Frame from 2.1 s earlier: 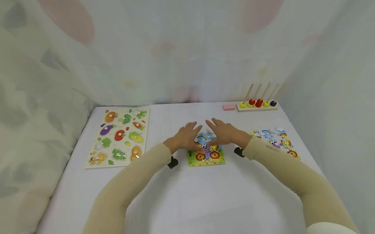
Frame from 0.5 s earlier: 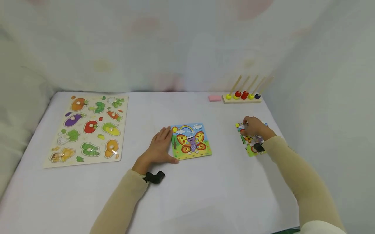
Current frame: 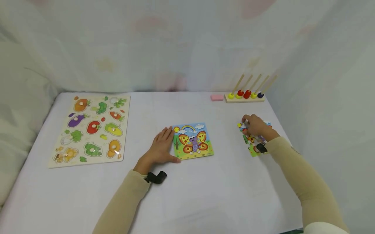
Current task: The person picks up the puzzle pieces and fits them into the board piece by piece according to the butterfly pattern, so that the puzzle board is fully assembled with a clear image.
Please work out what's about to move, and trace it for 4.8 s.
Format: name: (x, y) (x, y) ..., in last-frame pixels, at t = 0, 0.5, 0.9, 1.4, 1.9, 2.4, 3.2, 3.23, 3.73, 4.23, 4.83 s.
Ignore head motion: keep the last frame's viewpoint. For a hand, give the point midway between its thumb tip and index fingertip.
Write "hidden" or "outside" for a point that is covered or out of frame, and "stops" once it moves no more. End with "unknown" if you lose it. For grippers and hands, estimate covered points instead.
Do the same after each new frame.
sun corner puzzle piece: (242, 125) (228, 121) (181, 131) stops
blue rainbow puzzle piece: (252, 127) (252, 127) (252, 127) (252, 127) (252, 127) (252, 127) (252, 127) (252, 127) (252, 127) (253, 124) (246, 122)
right hand: (240, 128) (222, 121) (182, 131) (178, 135) (179, 135) (178, 133) (178, 133) (178, 133) (183, 131) (248, 122) (244, 122)

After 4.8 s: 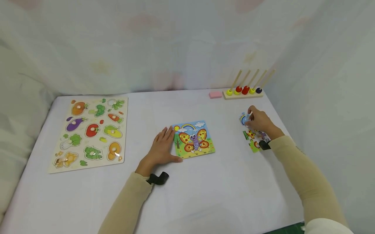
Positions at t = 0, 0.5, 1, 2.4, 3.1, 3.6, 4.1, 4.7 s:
blue rainbow puzzle piece: (245, 118) (214, 117) (189, 127) (232, 107) (217, 112) (190, 122) stops
right hand: (244, 118) (211, 117) (187, 126) (230, 104) (216, 110) (188, 120) (188, 123) (188, 123)

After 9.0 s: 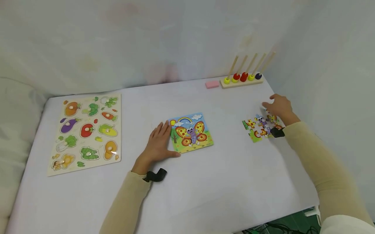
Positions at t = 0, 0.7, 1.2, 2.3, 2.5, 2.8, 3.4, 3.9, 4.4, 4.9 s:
cloud corner puzzle piece: (262, 105) (263, 101) (209, 109) (198, 117) stops

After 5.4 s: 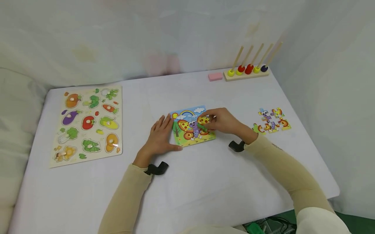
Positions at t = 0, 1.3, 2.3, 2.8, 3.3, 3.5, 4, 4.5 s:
tree and wing puzzle piece: (203, 122) (181, 126) stops
purple butterfly face puzzle piece: (265, 114) (265, 114) (265, 114) (263, 113) (260, 112) (260, 111) (231, 115) (195, 125)
right hand: (199, 122) (178, 128) (220, 111) (261, 115) (259, 110) (259, 111) (227, 109) (193, 123)

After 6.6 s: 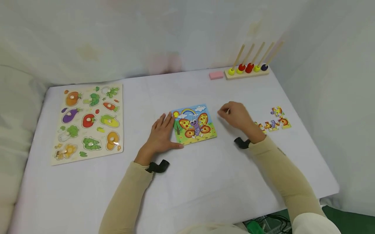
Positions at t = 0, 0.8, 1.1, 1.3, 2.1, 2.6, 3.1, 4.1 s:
yellow spotted wing puzzle piece: (277, 112) (276, 111) (272, 110) (258, 106) (204, 121) stops
right hand: (217, 113) (274, 115) (274, 108) (257, 101) (203, 120) stops

